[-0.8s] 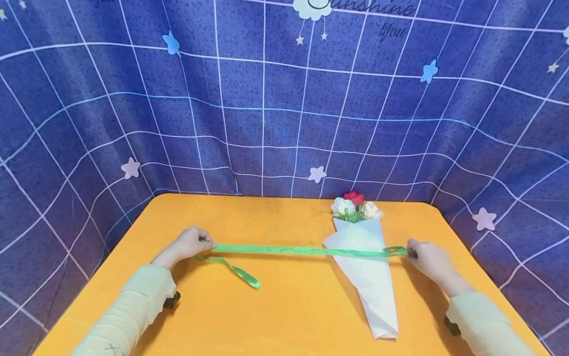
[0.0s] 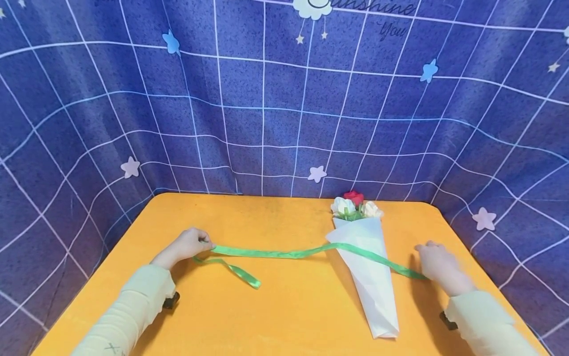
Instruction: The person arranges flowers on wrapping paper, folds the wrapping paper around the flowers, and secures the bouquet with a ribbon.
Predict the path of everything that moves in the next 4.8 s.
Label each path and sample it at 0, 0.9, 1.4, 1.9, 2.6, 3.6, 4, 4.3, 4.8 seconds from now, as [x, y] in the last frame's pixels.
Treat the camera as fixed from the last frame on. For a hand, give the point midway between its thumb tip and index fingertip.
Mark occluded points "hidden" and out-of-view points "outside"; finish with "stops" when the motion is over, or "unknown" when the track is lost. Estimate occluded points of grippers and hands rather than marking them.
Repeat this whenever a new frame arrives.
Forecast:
green satin ribbon: [295, 255] [287, 258] [278, 255] [271, 257] [270, 257] [270, 258] [289, 262] [294, 262] [302, 262]
left hand: [205, 246] [186, 240] [167, 236] [166, 235] [313, 273] [337, 308] [336, 308] unknown
right hand: [413, 255] [350, 264] [350, 263] unknown

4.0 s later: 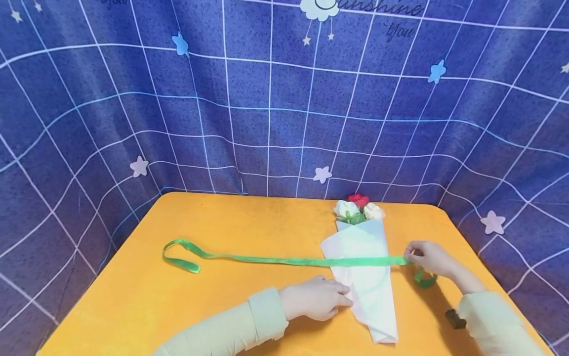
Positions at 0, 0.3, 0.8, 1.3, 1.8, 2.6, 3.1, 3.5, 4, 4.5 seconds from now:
green satin ribbon: [293, 262] [298, 262] [306, 262] stops

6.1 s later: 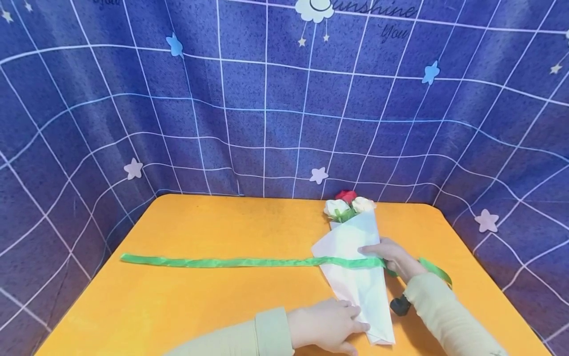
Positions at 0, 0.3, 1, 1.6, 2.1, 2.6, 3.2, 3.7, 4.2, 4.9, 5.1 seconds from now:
rose bouquet wrapped in white paper: [356, 261] [357, 257] [362, 242] [374, 192] [376, 179] [368, 187] [349, 201] [350, 205] [344, 204] [336, 212] [330, 208]
left hand: [358, 343] [356, 341] [349, 274] [351, 274] [341, 272] [306, 221] [341, 226] [331, 216] [334, 220] [330, 224] [323, 217]
right hand: [353, 249] [355, 246] [362, 229] [381, 187] [380, 174] [370, 181] [347, 194] [337, 201] [330, 206] [323, 212] [329, 206]

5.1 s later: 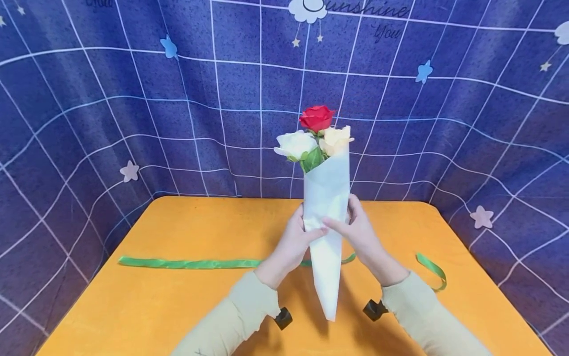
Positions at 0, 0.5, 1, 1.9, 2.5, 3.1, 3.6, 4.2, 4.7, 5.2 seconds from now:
rose bouquet wrapped in white paper: [325, 208] [324, 215] [326, 217] [319, 231] [312, 243] [305, 262] stops
left hand: [320, 216] [314, 219] [316, 252] [309, 267] [308, 290] [306, 298] [308, 313] [309, 313] [303, 315] [315, 327]
right hand: [325, 205] [323, 217] [326, 216] [315, 233] [309, 242] [301, 260] [302, 267] [294, 280] stops

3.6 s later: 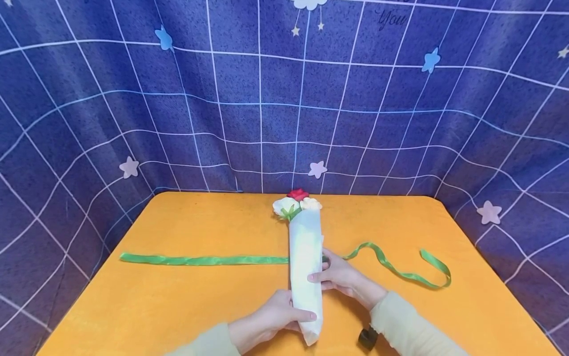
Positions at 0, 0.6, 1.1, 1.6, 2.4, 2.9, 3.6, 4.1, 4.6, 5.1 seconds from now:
left hand: [309, 311] [310, 312] [304, 314] [315, 326] [318, 330] [308, 307] [301, 306] [307, 343] [304, 350] [306, 352]
right hand: [303, 264] [295, 278] [295, 283] [297, 281] [301, 277] [325, 252] [304, 276] [300, 276] [289, 266] [292, 253]

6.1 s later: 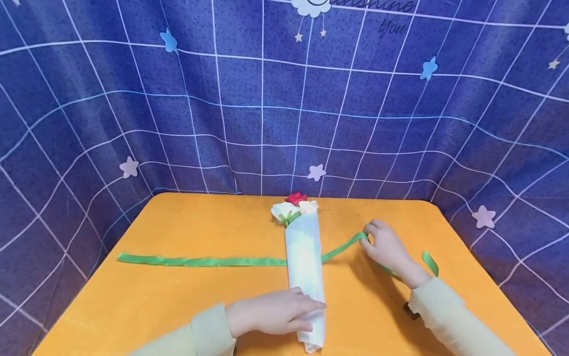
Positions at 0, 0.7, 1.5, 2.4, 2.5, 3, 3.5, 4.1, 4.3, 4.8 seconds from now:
green satin ribbon: [284, 262] [286, 261] [287, 262] [292, 250] [293, 248] [301, 239] [311, 237] [312, 241] stops
left hand: [313, 318] [301, 295] [239, 263] [278, 235] [281, 232] [294, 225] [301, 226] stops
right hand: [355, 239] [337, 235] [335, 233] [331, 226] [329, 226] [320, 223] [314, 223] [312, 225] [310, 225] [306, 227]

